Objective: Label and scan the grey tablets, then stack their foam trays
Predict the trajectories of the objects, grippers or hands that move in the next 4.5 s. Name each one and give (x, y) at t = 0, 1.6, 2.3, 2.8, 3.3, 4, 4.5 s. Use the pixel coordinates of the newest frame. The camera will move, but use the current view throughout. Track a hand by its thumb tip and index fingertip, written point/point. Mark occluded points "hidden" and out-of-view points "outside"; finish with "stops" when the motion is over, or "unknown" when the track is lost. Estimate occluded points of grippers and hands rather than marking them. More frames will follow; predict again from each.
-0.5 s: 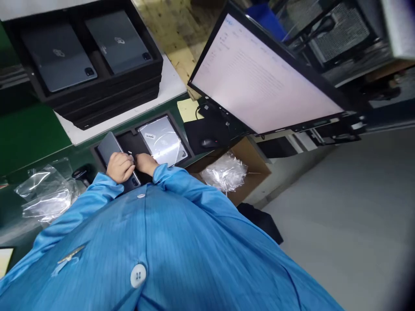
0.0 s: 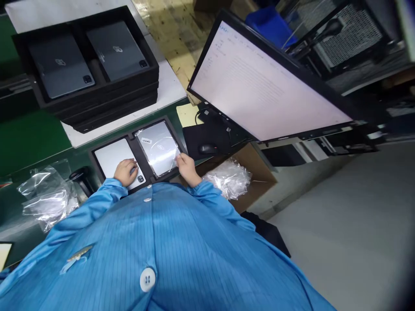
white barcode label: (147, 141) (146, 143) (148, 148) (178, 145) (194, 146) (173, 144) hidden
clear plastic bag: (160, 149) hidden (45, 200) (49, 198) stops
right hand: (177, 154)/(175, 162) (150, 146)/(149, 142) (152, 150)/(150, 149) (181, 148)/(176, 146) (196, 149)/(191, 147) (171, 145)/(168, 146) (183, 146)/(180, 145)

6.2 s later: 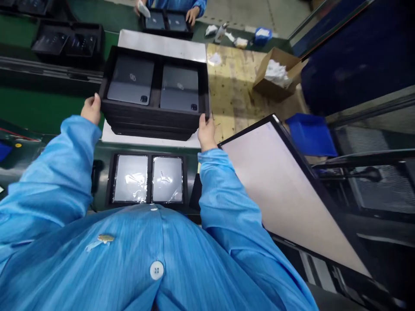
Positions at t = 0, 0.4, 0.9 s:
black barcode scanner: (96, 175) (91, 172) (110, 179)
left hand: (97, 98)/(93, 103) (98, 181)/(87, 180) (107, 185)/(109, 180)
right hand: (202, 119)/(203, 112) (166, 205)/(173, 193) (168, 202)/(173, 191)

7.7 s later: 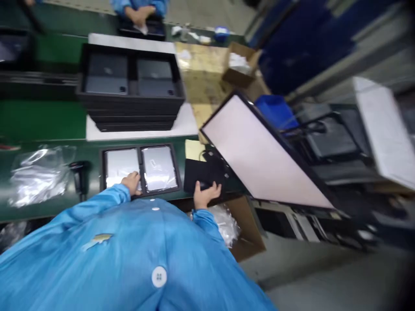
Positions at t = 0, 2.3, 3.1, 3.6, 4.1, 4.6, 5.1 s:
white barcode label: hidden (120, 175) (113, 174) (112, 175) (143, 177) (129, 173) hidden
clear plastic bag: (123, 170) (38, 172) stops
right hand: (197, 182)/(212, 182) (119, 178)/(121, 180) (108, 176)/(119, 181) (108, 177)/(118, 182) (144, 177)/(145, 181) (127, 176)/(129, 176) (172, 183)/(172, 184)

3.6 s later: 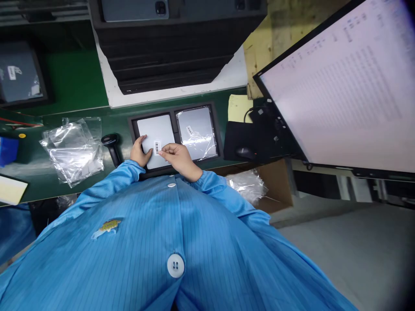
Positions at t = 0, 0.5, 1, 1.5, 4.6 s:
grey tablet: (157, 141) (156, 139) (150, 136) stops
white barcode label: (157, 148) (182, 146) (163, 142) hidden hidden
white barcode label: (191, 130) (191, 130) (191, 130) (191, 130) (214, 148)
clear plastic bag: (197, 136) (197, 136) (197, 136) (198, 136) (71, 164)
left hand: (151, 150)/(143, 135) (177, 145)/(177, 145) (166, 143)/(163, 142) (189, 148)/(185, 144) (218, 141)/(215, 137)
right hand: (155, 151)/(162, 155) (182, 146)/(184, 151) (162, 146)/(164, 146) (216, 150)/(214, 151) (216, 147)/(214, 149)

